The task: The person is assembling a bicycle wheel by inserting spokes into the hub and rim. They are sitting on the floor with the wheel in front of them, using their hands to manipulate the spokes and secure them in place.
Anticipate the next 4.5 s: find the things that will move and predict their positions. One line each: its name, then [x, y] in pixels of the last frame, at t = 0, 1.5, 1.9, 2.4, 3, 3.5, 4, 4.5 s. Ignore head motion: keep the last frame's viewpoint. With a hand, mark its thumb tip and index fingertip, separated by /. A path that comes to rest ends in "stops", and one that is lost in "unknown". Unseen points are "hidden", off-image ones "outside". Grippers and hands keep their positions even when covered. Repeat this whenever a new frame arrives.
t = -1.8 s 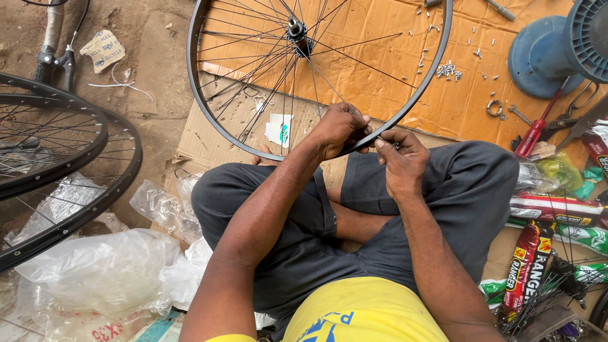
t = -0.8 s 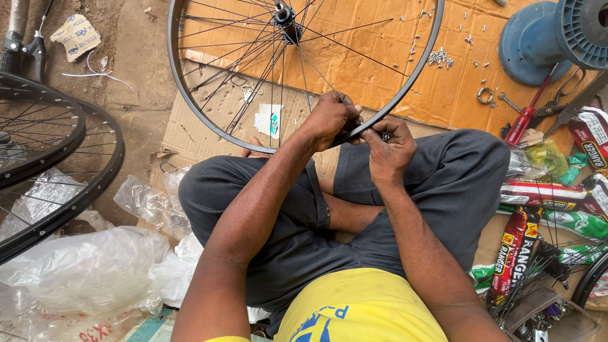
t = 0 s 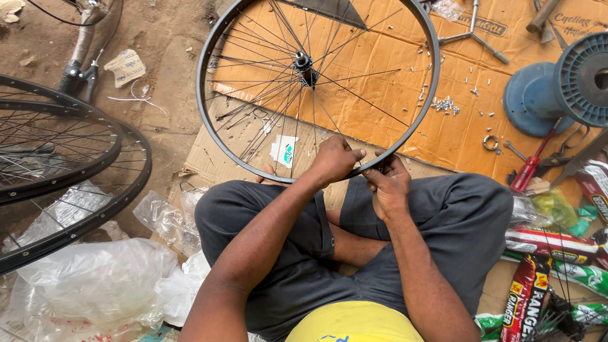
partly laced bicycle wheel: [317, 71] [316, 78] [323, 78] [315, 79] [319, 69] [332, 61] [334, 60] [338, 63]
handful of silver spoke nipples: [384, 169] [383, 177] [384, 178] [400, 179] hidden hidden hidden hidden
left hand: [363, 151]/[350, 155] [366, 152]/[358, 162] [376, 148]/[370, 162] [372, 150]/[364, 162] [386, 146]/[388, 145] [401, 148]/[396, 151] [402, 160]/[398, 157] [400, 157]/[398, 156]
right hand: [368, 168]/[378, 154] [367, 169]/[379, 165] [369, 170]/[375, 167] [406, 166]/[406, 161] [253, 35]/[270, 21] [240, 23]/[272, 9] [246, 15]/[262, 5] [265, 21]/[270, 21]

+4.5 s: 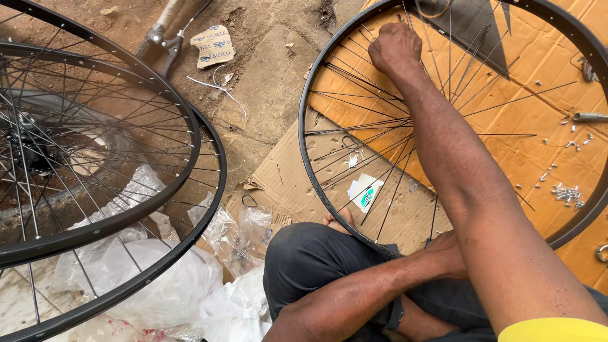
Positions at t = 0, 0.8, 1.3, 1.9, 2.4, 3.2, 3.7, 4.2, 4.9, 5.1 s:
partly laced bicycle wheel: [456, 123] [466, 120] [452, 163] [437, 171] [457, 165] [449, 169] [451, 171] [450, 171] [456, 155] [456, 155]
handful of silver spoke nipples: hidden hidden hidden [523, 255] [520, 268] [513, 292] [519, 290] hidden hidden hidden
left hand: [499, 265]/[489, 256] [497, 254]/[490, 250] [486, 265]/[473, 266] [493, 259]/[481, 263] [504, 259]/[492, 263] [504, 262]/[499, 269] [508, 264]/[500, 271] [507, 266]/[500, 274] [513, 256]/[494, 259] [511, 250]/[484, 251]
right hand: [382, 43]/[386, 43] [422, 15]/[429, 20] [581, 268]/[582, 264] [544, 245]/[544, 238] [523, 283]/[520, 274] [497, 276]/[502, 274] [502, 273]/[507, 269] [501, 274]/[504, 273] [505, 271]/[511, 267] [506, 271]/[512, 268]

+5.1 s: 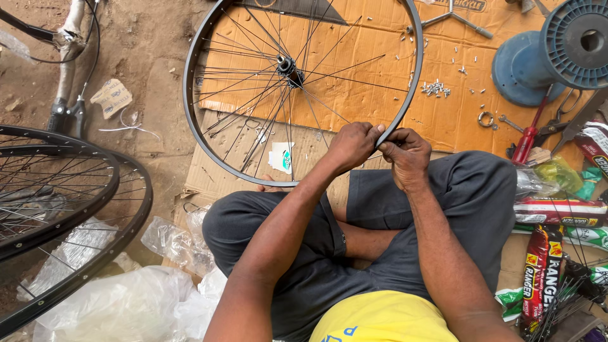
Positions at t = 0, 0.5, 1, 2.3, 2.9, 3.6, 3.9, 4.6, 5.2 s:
partly laced bicycle wheel: [302, 76] [306, 71] [304, 69] [300, 80] [299, 89] [301, 81] [309, 77] [293, 70] [293, 71]
left hand: [379, 126]/[370, 139] [385, 125]/[378, 139] [385, 127]/[379, 138] [331, 129]/[333, 125] [352, 173]/[349, 173] [323, 177]/[319, 178] [316, 156]/[306, 154] [312, 109]/[305, 107] [315, 111]/[308, 113]
right hand: [383, 142]/[387, 138] [387, 140]/[392, 136] [387, 140]/[391, 135] [368, 166]/[368, 164] [362, 189]/[366, 183] [381, 140]/[380, 143] [361, 84]/[366, 67] [313, 67]/[308, 80] [302, 34]/[299, 57]

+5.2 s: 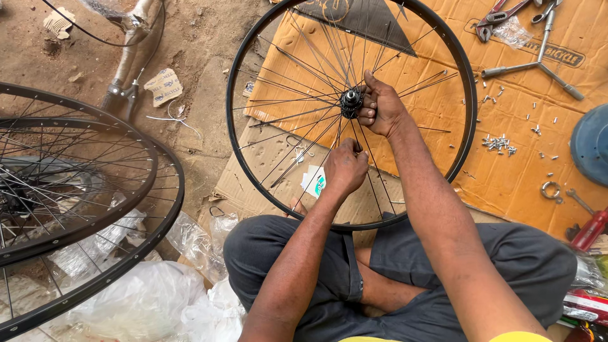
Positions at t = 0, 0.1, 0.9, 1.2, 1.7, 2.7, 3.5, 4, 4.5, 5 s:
partly laced bicycle wheel: [351, 106] [350, 107] [357, 115] [353, 114] [365, 116] [346, 138] [360, 126] [359, 124] [358, 121] [347, 122]
left hand: [365, 153]/[357, 152] [365, 153]/[357, 153] [365, 160]/[359, 153] [370, 158]/[361, 153] [375, 151]/[363, 155] [401, 209]/[394, 206] [414, 194]/[406, 194] [414, 195]/[409, 194] [411, 190]/[401, 191] [411, 202]/[401, 199]
right hand: [371, 70]/[362, 93] [371, 73]/[363, 92] [372, 176]/[370, 176] [398, 154]/[406, 149] [373, 193]/[378, 199] [428, 228]/[428, 224] [414, 222]/[418, 221] [415, 220]/[419, 220] [413, 217]/[419, 215] [406, 216]/[408, 212]

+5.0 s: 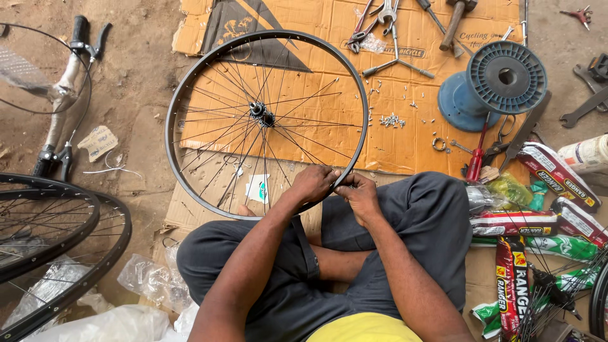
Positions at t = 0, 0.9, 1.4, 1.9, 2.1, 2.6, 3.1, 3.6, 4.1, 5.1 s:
handful of silver spoke nipples: hidden hidden [372, 169] [368, 176] [369, 173] [366, 174] [360, 183] hidden hidden hidden
left hand: [336, 174]/[331, 177] [341, 175]/[334, 182] [338, 177]/[331, 187] [335, 178]/[328, 188] [329, 178]/[322, 190] [305, 194]/[293, 180] [318, 173]/[314, 176] [325, 169]/[317, 166] [324, 171]/[316, 167] [326, 175]/[317, 173]
right hand: [337, 188]/[338, 185] [348, 184]/[348, 183] [369, 166]/[369, 159] [370, 157]/[368, 156] [370, 160]/[368, 154] [370, 159]/[369, 154] [362, 168]/[361, 165] [338, 185]/[341, 184] [334, 188]/[336, 185] [327, 187]/[334, 186]

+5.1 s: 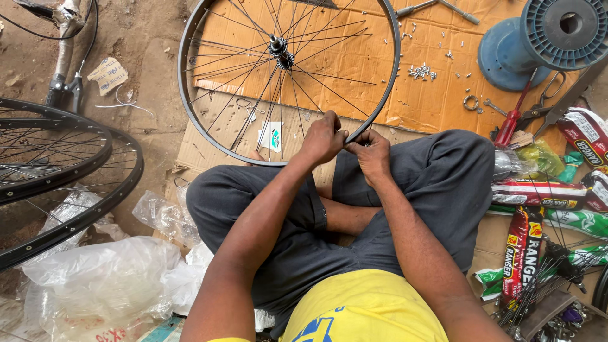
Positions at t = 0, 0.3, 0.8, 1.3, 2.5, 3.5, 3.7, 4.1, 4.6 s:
handful of silver spoke nipples: hidden hidden hidden [395, 120] [397, 102] hidden hidden hidden hidden
left hand: [346, 131]/[336, 128] [350, 128]/[341, 135] [349, 131]/[342, 137] [347, 133]/[340, 139] [340, 134]/[333, 145] [317, 66]/[305, 71] [308, 47]/[302, 47] [303, 54]/[309, 54] [340, 90]/[344, 98]
right hand: [346, 144]/[353, 143] [347, 146]/[352, 142] [349, 145]/[353, 142] [399, 115]/[394, 111] [395, 82]/[397, 82] [392, 90]/[396, 91] stops

